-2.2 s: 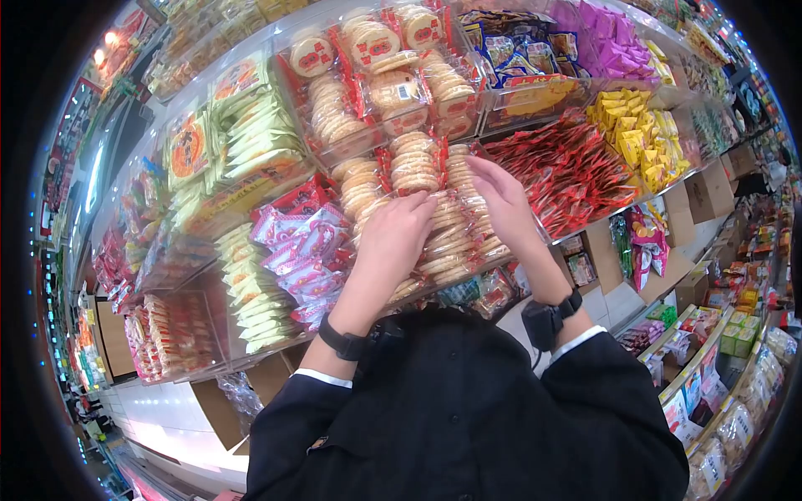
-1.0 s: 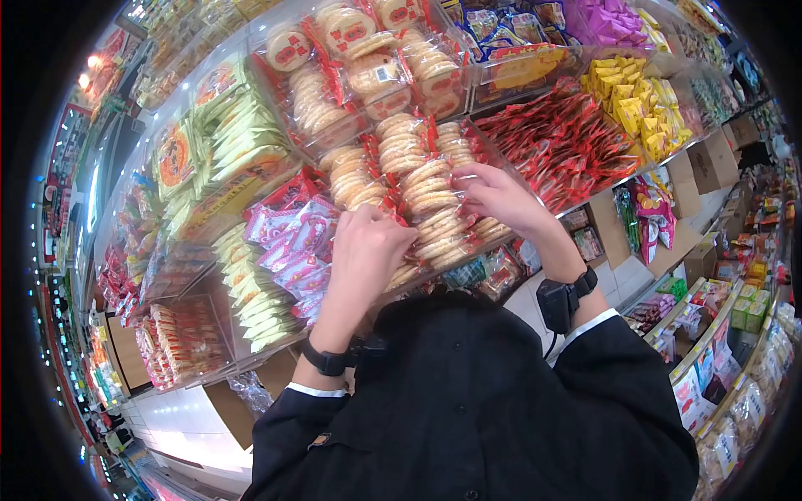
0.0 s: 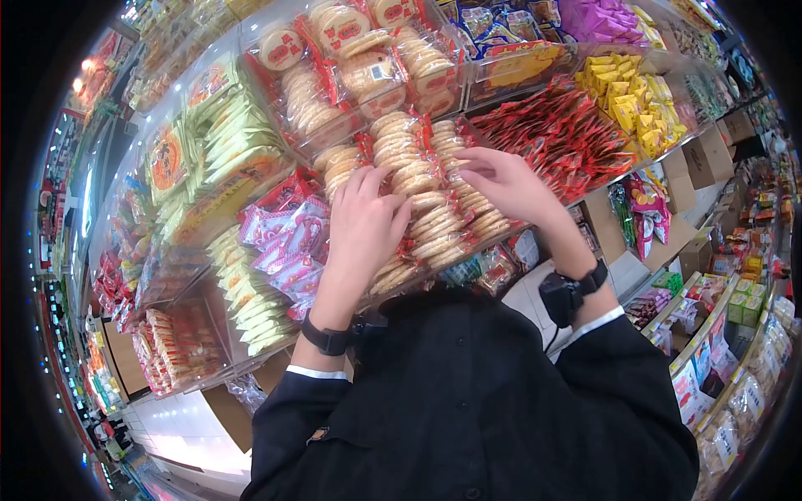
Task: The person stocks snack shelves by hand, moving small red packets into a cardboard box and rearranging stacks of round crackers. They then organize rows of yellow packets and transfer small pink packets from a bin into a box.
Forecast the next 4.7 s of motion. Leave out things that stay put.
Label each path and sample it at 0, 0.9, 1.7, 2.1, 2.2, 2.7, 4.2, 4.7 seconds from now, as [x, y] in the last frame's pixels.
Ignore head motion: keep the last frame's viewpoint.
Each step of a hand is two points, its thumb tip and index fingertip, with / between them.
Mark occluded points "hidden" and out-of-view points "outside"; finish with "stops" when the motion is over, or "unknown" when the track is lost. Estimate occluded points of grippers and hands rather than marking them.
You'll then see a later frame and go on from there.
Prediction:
left hand: [405, 206]/[399, 198] [427, 235]/[424, 222] [309, 445]/[317, 413] outside outside outside unknown
right hand: [462, 176]/[457, 161] [470, 232]/[476, 227] [496, 197]/[492, 196] [491, 194]/[492, 190] [490, 194]/[492, 189] [488, 210]/[491, 205] [498, 214]/[504, 215] [503, 212]/[504, 206]

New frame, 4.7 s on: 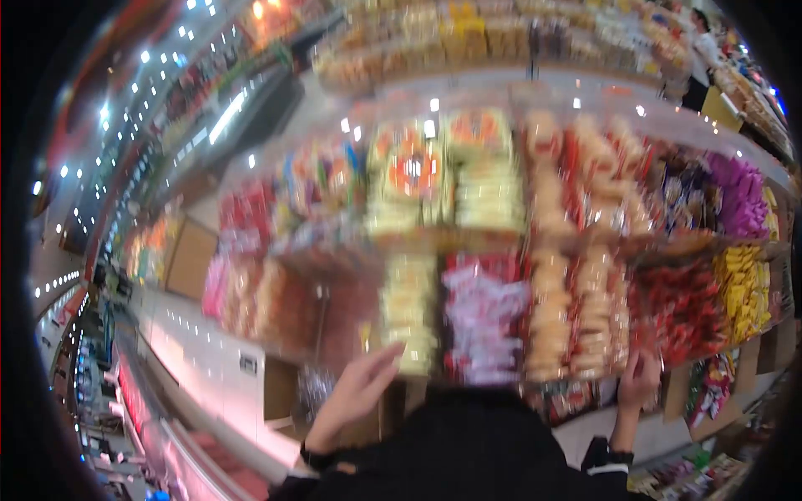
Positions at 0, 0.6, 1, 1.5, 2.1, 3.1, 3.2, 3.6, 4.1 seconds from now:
left hand: [393, 368]/[395, 343] [440, 340]/[438, 308] [441, 329]/[442, 300] [450, 344]/[453, 304] [449, 345]/[451, 303] [427, 342]/[433, 305] [384, 331]/[391, 304] [388, 362]/[390, 348] [379, 354]/[379, 341]
right hand: [637, 355]/[639, 351] [522, 304]/[516, 283] [512, 305]/[506, 282] [504, 314]/[506, 304] [491, 317]/[491, 310] [489, 298]/[491, 286] [495, 292]/[496, 283] [491, 294]/[487, 284] [512, 361]/[509, 346]

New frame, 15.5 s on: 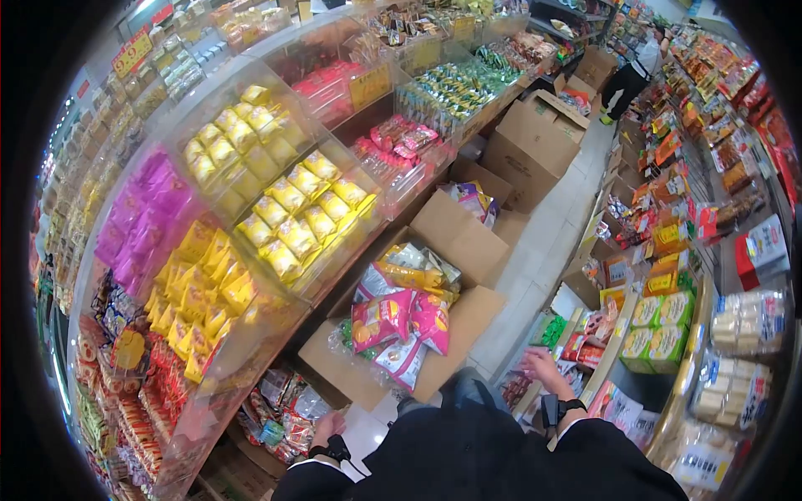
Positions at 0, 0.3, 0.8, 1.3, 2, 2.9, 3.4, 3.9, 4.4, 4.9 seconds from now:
pink-ended clear snack packet: [415, 140] [415, 140] [415, 140] [415, 140] [415, 140] [415, 140] [410, 147] [389, 126] [386, 131] [384, 132]
left hand: [334, 411]/[337, 411] [350, 391]/[343, 394] [396, 372]/[384, 376] [377, 415]/[374, 413] [411, 436]/[406, 438] [474, 449]/[475, 449] [468, 452]/[464, 454] [460, 450]/[457, 454] [467, 449]/[465, 453] [468, 449]/[465, 452]
right hand: [525, 355]/[525, 350] [509, 282]/[515, 280] [488, 285]/[484, 284] [533, 291]/[531, 295] [496, 152]/[497, 151] [417, 126]/[412, 122] [421, 144]/[417, 142] [408, 124]/[396, 117] [402, 129]/[391, 124] [401, 135]/[392, 131]

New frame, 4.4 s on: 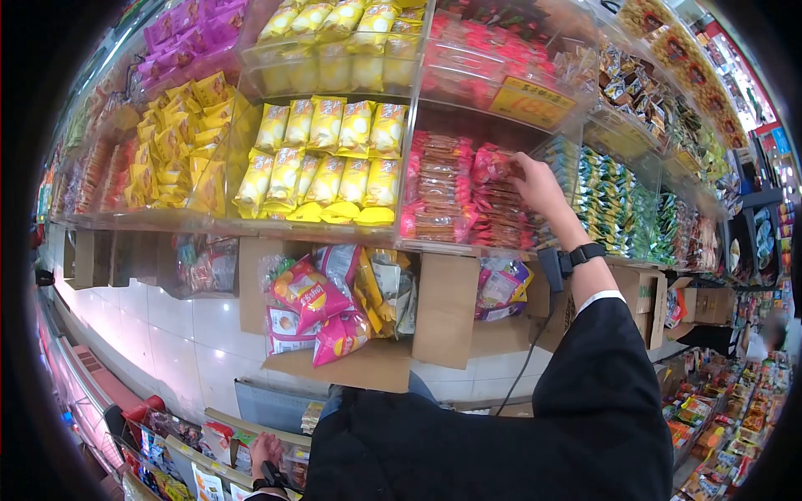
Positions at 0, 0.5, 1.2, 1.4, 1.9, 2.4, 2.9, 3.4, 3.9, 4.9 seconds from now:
pink-ended clear snack packet: hidden hidden [499, 178] [500, 176] [501, 176] [488, 195] [492, 205] [491, 202] [496, 186] [500, 164]
left hand: [263, 433]/[263, 431] [265, 433]/[265, 430] [270, 429]/[270, 425] [272, 432]/[273, 429] [267, 436]/[270, 433] [266, 417]/[267, 415] [267, 427]/[267, 425] stops
right hand: [513, 181]/[511, 163] [508, 183]/[505, 168] [505, 186]/[499, 174] [504, 185]/[503, 174] [500, 186]/[501, 175] [485, 208]/[489, 197] [488, 204]/[496, 197] [488, 200]/[493, 195] [491, 180]/[499, 171] [503, 176]/[511, 160]

